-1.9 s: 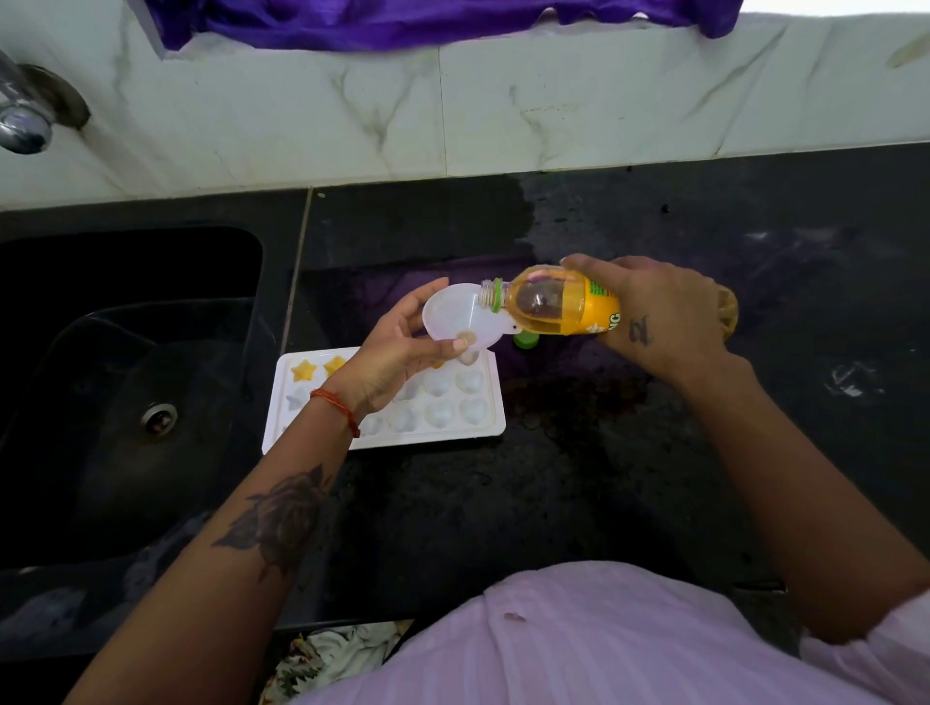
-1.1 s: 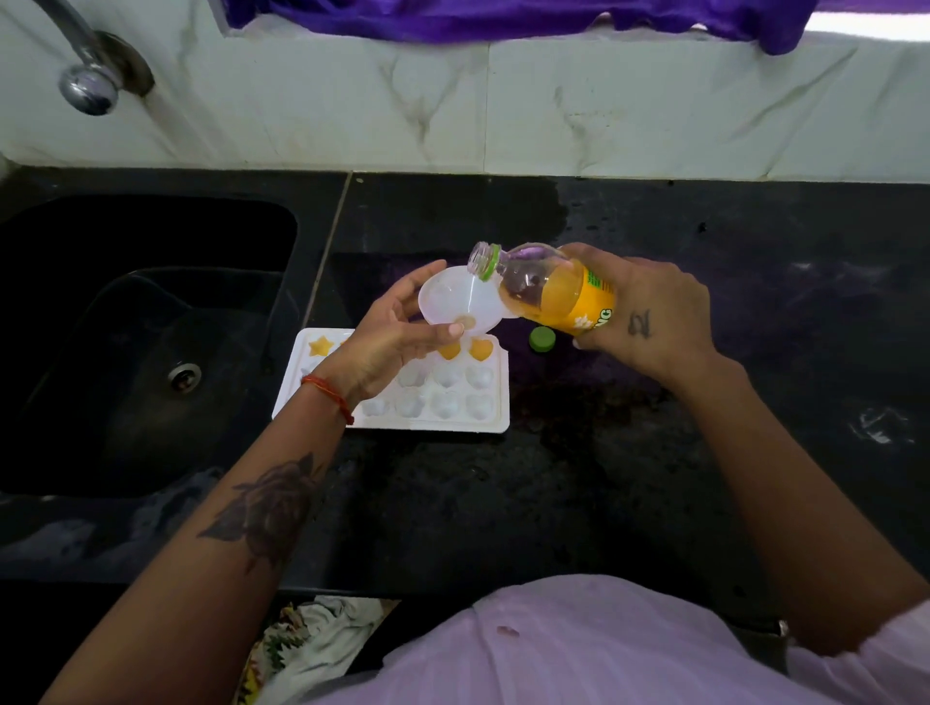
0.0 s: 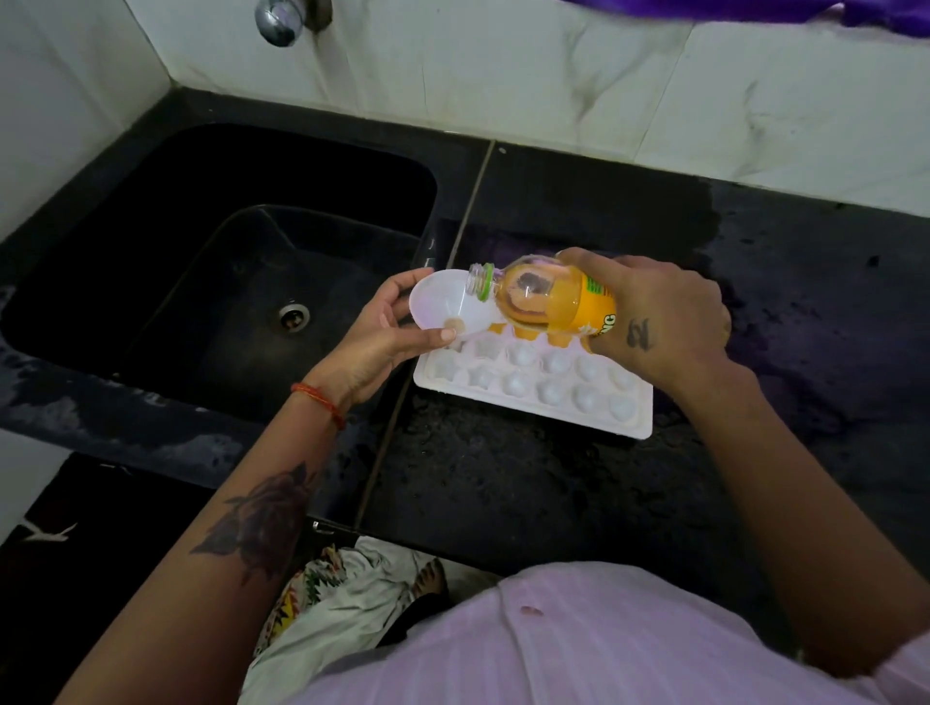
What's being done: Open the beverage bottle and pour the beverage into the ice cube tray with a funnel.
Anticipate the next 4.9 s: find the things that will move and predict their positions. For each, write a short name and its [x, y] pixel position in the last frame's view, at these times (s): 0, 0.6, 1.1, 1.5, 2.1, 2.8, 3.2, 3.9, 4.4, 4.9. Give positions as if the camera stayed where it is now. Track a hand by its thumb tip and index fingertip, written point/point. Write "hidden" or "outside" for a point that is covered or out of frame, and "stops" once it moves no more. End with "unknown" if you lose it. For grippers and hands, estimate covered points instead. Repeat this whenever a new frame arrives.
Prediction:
plastic beverage bottle with yellow label: [589, 302] [595, 299] [620, 305] [644, 317] [645, 319] [691, 337] [686, 334] [726, 347] [730, 348] [744, 348]
small white plastic funnel: [452, 304] [455, 304] [475, 295] [491, 307] [496, 305] [535, 318] [535, 316] [570, 323] [571, 324] [596, 318]
left hand: [451, 343]/[441, 279] [453, 343]/[443, 279] [470, 337]/[462, 269] [491, 350]/[481, 283] [492, 343]/[484, 277] [530, 360]/[524, 291] [530, 358]/[524, 287] [562, 361]/[561, 295] [565, 362]/[562, 295] [584, 357]/[586, 289]
right hand: [585, 326]/[564, 248] [590, 317]/[566, 239] [604, 335]/[599, 248] [636, 333]/[616, 256] [629, 351]/[626, 257] [682, 347]/[665, 270] [655, 358]/[665, 271] [712, 369]/[706, 279] [714, 368]/[709, 278] [719, 385]/[736, 282]

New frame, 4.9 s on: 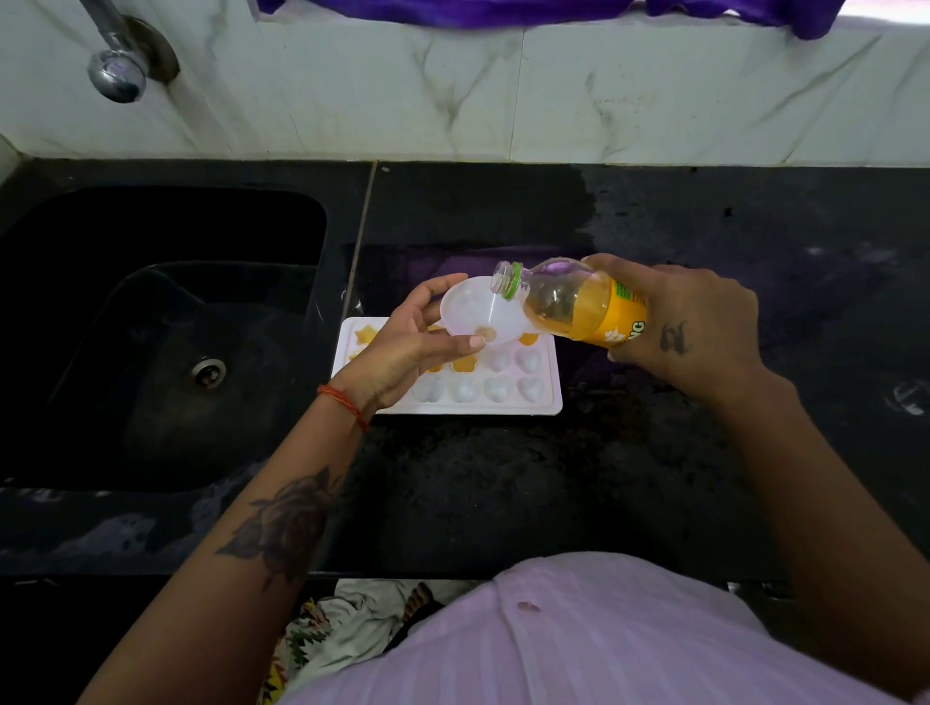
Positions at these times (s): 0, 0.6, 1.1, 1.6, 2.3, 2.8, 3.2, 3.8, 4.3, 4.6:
plastic beverage bottle with yellow label: [613, 311] [640, 321] [639, 321] [674, 317] [692, 330] [664, 323] [580, 304] [459, 325] [473, 327] [479, 327]
small white plastic funnel: [484, 311] [501, 322] [501, 321] [533, 314] [537, 322] [528, 313] [444, 306] [327, 347] [339, 353] [340, 354]
left hand: [478, 350]/[472, 286] [498, 358]/[491, 295] [497, 356]/[488, 293] [528, 349]/[522, 287] [534, 355]/[526, 294] [525, 350]/[518, 286] [443, 347]/[432, 281] [331, 387]/[312, 324] [345, 396]/[327, 329] [341, 395]/[329, 330]
right hand: [602, 349]/[592, 253] [626, 344]/[608, 264] [623, 349]/[612, 263] [654, 346]/[652, 258] [671, 350]/[661, 270] [641, 372]/[642, 263] [561, 351]/[555, 243] [451, 362]/[420, 274] [477, 346]/[427, 277] [482, 339]/[432, 275]

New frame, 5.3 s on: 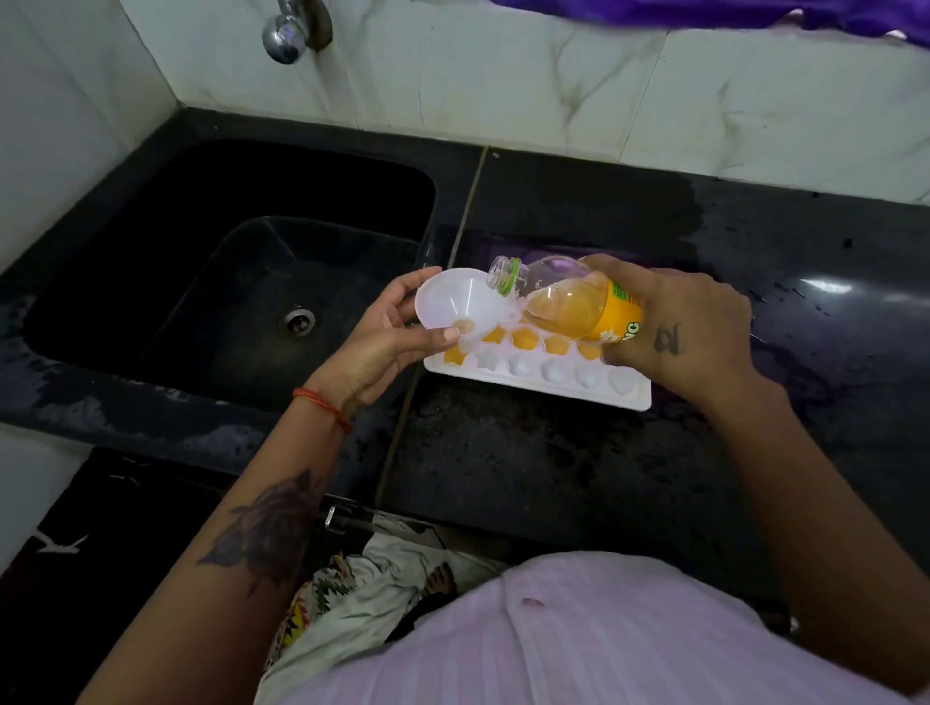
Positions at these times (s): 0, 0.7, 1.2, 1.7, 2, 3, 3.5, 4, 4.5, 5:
plastic beverage bottle with yellow label: [612, 310] [641, 326] [640, 323] [655, 323] [678, 337] [681, 336] [679, 332] [727, 346] stops
small white plastic funnel: [458, 302] [486, 319] [485, 318] [515, 315] [529, 325] [530, 327] [535, 319] [567, 330] [568, 333] [579, 320]
left hand: [454, 343]/[446, 280] [481, 355]/[475, 294] [480, 356]/[475, 293] [507, 354]/[507, 288] [522, 364]/[523, 296] [522, 364]/[526, 298] [527, 361]/[531, 291] [556, 363]/[563, 299] [557, 366]/[563, 303] [563, 356]/[574, 292]
right hand: [592, 344]/[589, 251] [641, 339]/[610, 264] [635, 335]/[606, 260] [638, 358]/[631, 264] [660, 354]/[649, 275] [666, 349]/[649, 275] [655, 358]/[654, 273] [712, 363]/[697, 281] [716, 365]/[699, 288] [700, 385]/[709, 285]

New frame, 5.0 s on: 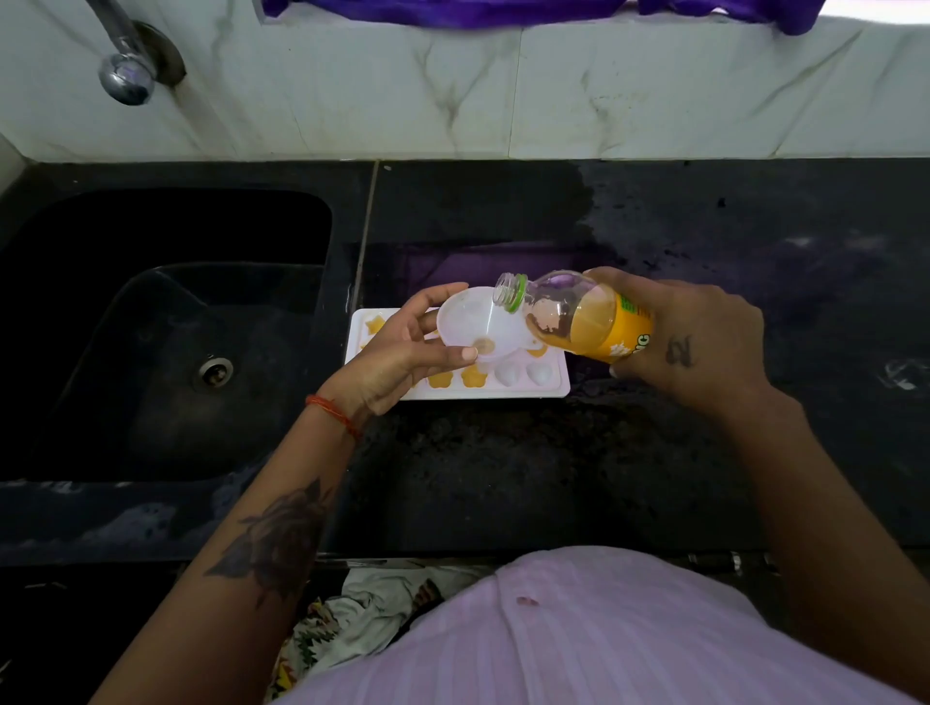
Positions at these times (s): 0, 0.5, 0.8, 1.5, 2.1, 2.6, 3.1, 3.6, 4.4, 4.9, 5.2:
plastic beverage bottle with yellow label: [616, 323] [661, 335] [663, 337] [668, 325] [704, 344] [702, 341] [664, 314] [597, 180] [554, 215] stops
small white plastic funnel: [481, 323] [519, 331] [520, 334] [543, 312] [575, 327] [571, 326] [571, 288] [494, 156] [458, 205] [460, 168] [460, 168]
green bottle cap: hidden hidden hidden hidden [589, 306] [589, 306] [589, 306] [589, 306] [589, 306] [587, 322] [633, 188]
left hand: [471, 362]/[473, 295] [507, 371]/[503, 303] [504, 370]/[502, 306] [517, 355]/[518, 290] [544, 370]/[547, 308] [542, 370]/[543, 307] [530, 345]/[534, 285] [487, 227]/[451, 166] [464, 266]/[424, 200] [597, 190]/[544, 120] [597, 192]/[552, 130]
right hand: [603, 363]/[590, 268] [647, 353]/[628, 278] [651, 356]/[627, 280] [652, 361]/[647, 266] [686, 363]/[668, 287] [686, 357]/[669, 283] [642, 363]/[655, 252] [557, 212]/[605, 134] [528, 259]/[568, 195] [593, 329]/[568, 308] [619, 218]/[617, 179]

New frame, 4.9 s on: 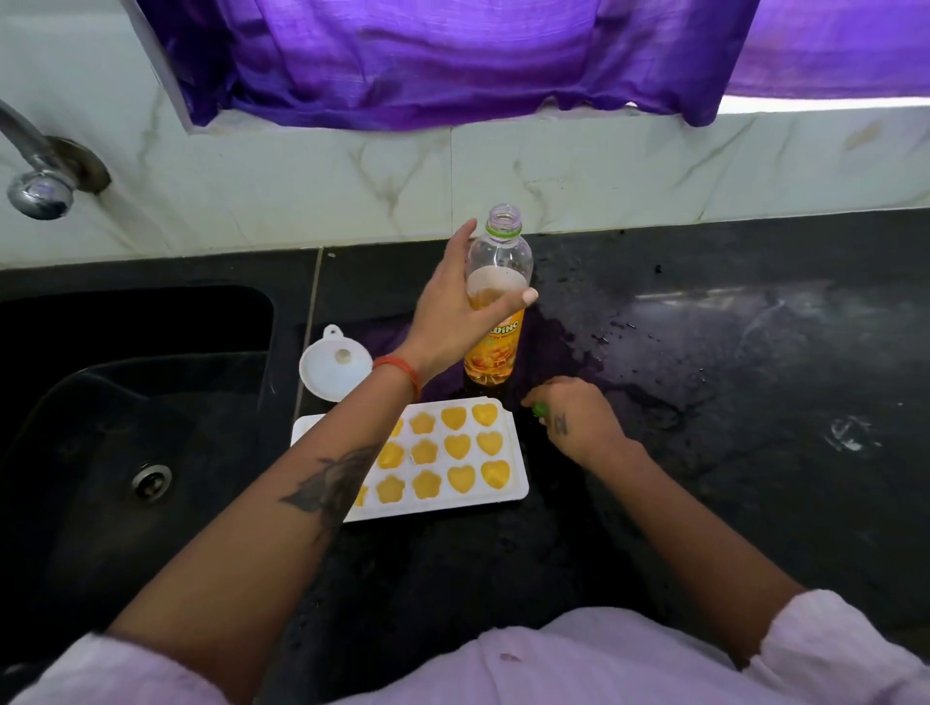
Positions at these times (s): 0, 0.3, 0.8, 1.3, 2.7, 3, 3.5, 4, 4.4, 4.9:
green bottle cap: [541, 411] [566, 290] [500, 217] [506, 212] [507, 216] [509, 212] [516, 211] [510, 213] stops
left hand: [531, 293]/[475, 224] [532, 292]/[483, 232] [530, 293]/[482, 230] [531, 296]/[487, 231] [509, 308]/[492, 240] [513, 305]/[490, 236] [523, 301]/[488, 236] [529, 308]/[484, 241] [534, 307]/[483, 233] [527, 309]/[491, 241]
right hand: [548, 415]/[521, 393] [558, 314]/[551, 276] [508, 219]/[475, 202] [483, 230]/[501, 205] [500, 234]/[487, 216] [484, 232]/[512, 209] [485, 224]/[513, 201] [480, 219]/[517, 218] [481, 219]/[521, 208] [486, 214]/[500, 192]

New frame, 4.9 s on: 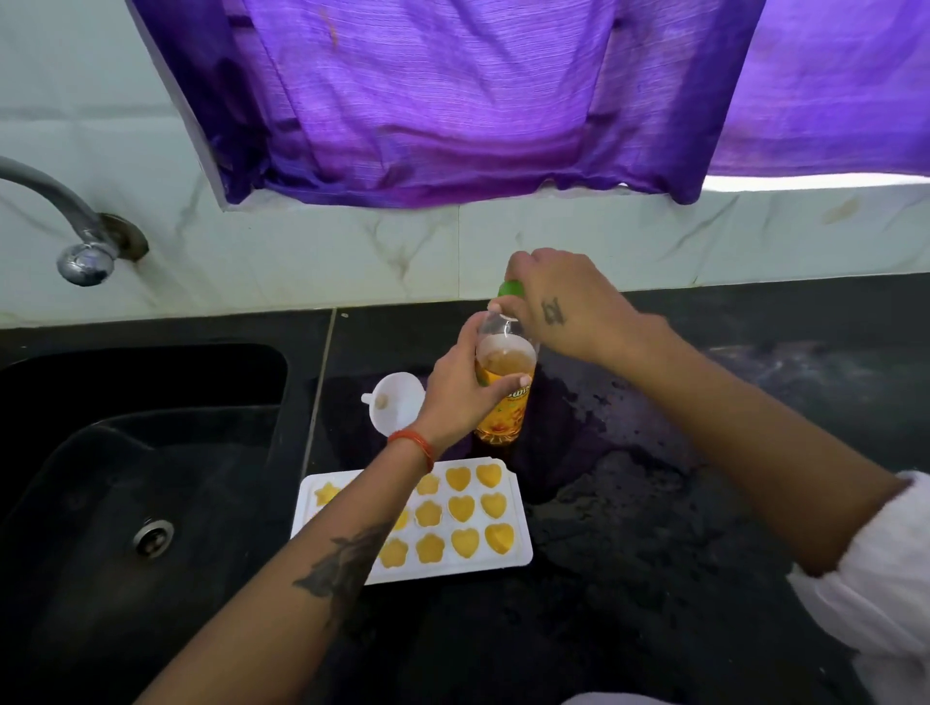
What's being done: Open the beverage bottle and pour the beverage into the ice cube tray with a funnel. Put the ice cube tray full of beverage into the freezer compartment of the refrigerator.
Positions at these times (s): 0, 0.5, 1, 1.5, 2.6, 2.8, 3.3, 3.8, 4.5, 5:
plastic beverage bottle with yellow label: [506, 375] [506, 373] [503, 372] [493, 277] [493, 272] [493, 272] [493, 272] [493, 272] hidden hidden
small white plastic funnel: [397, 404] [397, 404] [397, 404] [397, 400] [400, 309] [397, 315] [385, 323] [385, 323] hidden hidden
green bottle cap: [511, 291] [512, 295] [491, 273] [482, 195] [488, 191] [488, 191] [488, 191] hidden hidden hidden
left hand: [529, 374]/[495, 309] [518, 388]/[495, 321] [363, 346]/[361, 351] [388, 387]/[380, 406] [391, 297]/[389, 288] [389, 296]/[384, 289] [339, 442]/[330, 415] outside unknown
right hand: [490, 289]/[502, 268] [501, 317]/[522, 265] [470, 390]/[502, 356] [461, 290]/[491, 268] [487, 457]/[474, 450] [490, 457]/[474, 455] [475, 450]/[464, 433] [207, 650]/[197, 605] outside unknown

